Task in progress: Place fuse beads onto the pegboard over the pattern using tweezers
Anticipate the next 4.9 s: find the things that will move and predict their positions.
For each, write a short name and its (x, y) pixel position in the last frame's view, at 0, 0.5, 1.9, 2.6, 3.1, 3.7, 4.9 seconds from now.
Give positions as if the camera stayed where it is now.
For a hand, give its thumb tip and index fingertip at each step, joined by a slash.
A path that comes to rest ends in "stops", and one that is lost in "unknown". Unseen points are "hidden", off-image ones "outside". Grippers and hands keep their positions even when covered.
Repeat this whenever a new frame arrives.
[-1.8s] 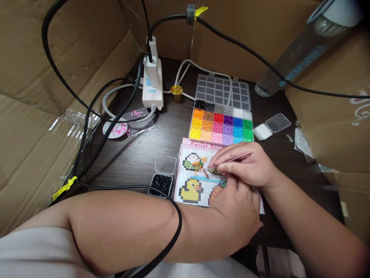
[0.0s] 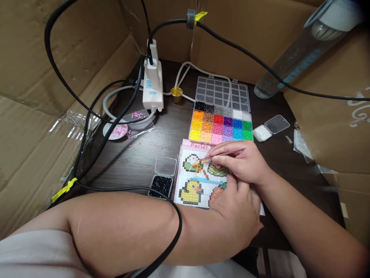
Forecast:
pink tweezers: (223, 154) (235, 141) (222, 151) (224, 149) (221, 151) stops
right hand: (210, 159)/(208, 157) (227, 142)/(225, 139) (210, 158)/(207, 156) (210, 153)/(208, 151) (208, 158)/(205, 156) (209, 155)/(206, 153) (207, 158)/(203, 155)

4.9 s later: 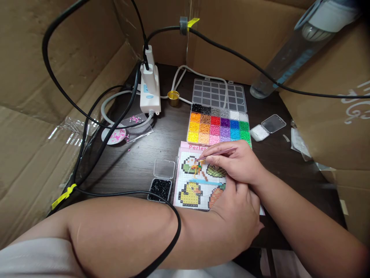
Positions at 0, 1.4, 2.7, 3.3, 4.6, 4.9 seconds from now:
pink tweezers: (219, 152) (267, 121) (265, 124) stops
right hand: (205, 160)/(201, 157) (257, 117)/(258, 116) (250, 119)/(251, 117) (252, 120)/(254, 117) (248, 121)/(244, 120) (248, 121)/(244, 121)

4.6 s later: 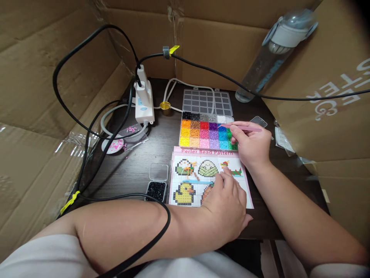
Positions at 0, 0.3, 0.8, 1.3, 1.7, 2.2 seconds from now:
pink tweezers: (243, 127) (242, 127) (241, 128) (239, 127) (247, 119) (242, 124)
right hand: (230, 125)/(227, 125) (230, 125)/(227, 125) (229, 126)/(225, 125) (227, 124)/(225, 124) (236, 116)/(235, 117) (231, 121)/(230, 122)

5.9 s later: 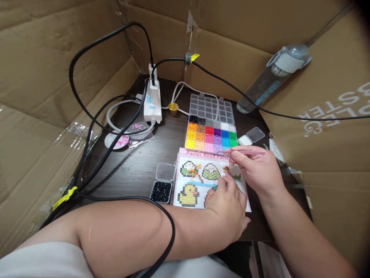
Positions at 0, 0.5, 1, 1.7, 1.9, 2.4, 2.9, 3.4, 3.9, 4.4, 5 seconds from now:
pink tweezers: (242, 152) (247, 153) (231, 154) (218, 160) (218, 160) (217, 161) (216, 161) (217, 161) (216, 161) (237, 147) (249, 141)
right hand: (228, 153)/(226, 151) (237, 152)/(235, 150) (223, 155)/(221, 154) (210, 163)/(207, 161) (210, 164)/(207, 162) (206, 165)/(203, 163) (205, 166)/(202, 164) (205, 166)/(202, 164) (205, 167)/(202, 164) (228, 147)/(226, 146) (243, 139)/(242, 138)

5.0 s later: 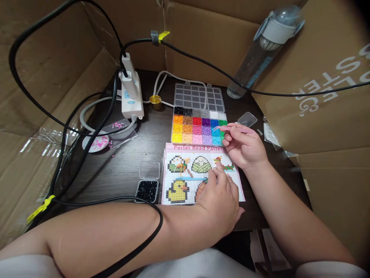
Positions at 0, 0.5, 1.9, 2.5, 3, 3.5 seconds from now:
pink tweezers: (236, 129) (233, 131) (226, 128) (217, 131) (199, 123) (202, 128)
right hand: (228, 128)/(229, 126) (224, 130)/(225, 130) (215, 126)/(214, 124) (209, 129)/(207, 129) (188, 124)/(186, 124) (192, 128)/(191, 127)

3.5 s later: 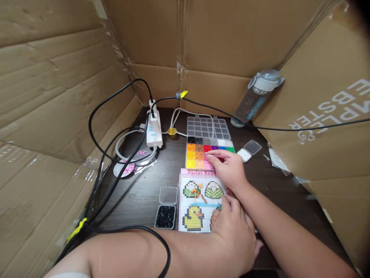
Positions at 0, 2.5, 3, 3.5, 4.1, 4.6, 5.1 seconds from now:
pink tweezers: (215, 155) (190, 200) (190, 200) (202, 185) (285, 155) (273, 153) (274, 157)
left hand: (262, 241)/(247, 208) (232, 206)/(223, 197) (232, 198)/(222, 191) (261, 239)/(251, 210) (263, 241)/(245, 203) (264, 241)/(245, 204) (261, 239)/(243, 203)
right hand: (207, 155)/(206, 154) (180, 210)/(176, 211) (180, 210)/(175, 210) (193, 191)/(190, 188) (285, 152)/(284, 151) (276, 152)/(275, 151) (266, 154)/(267, 154)

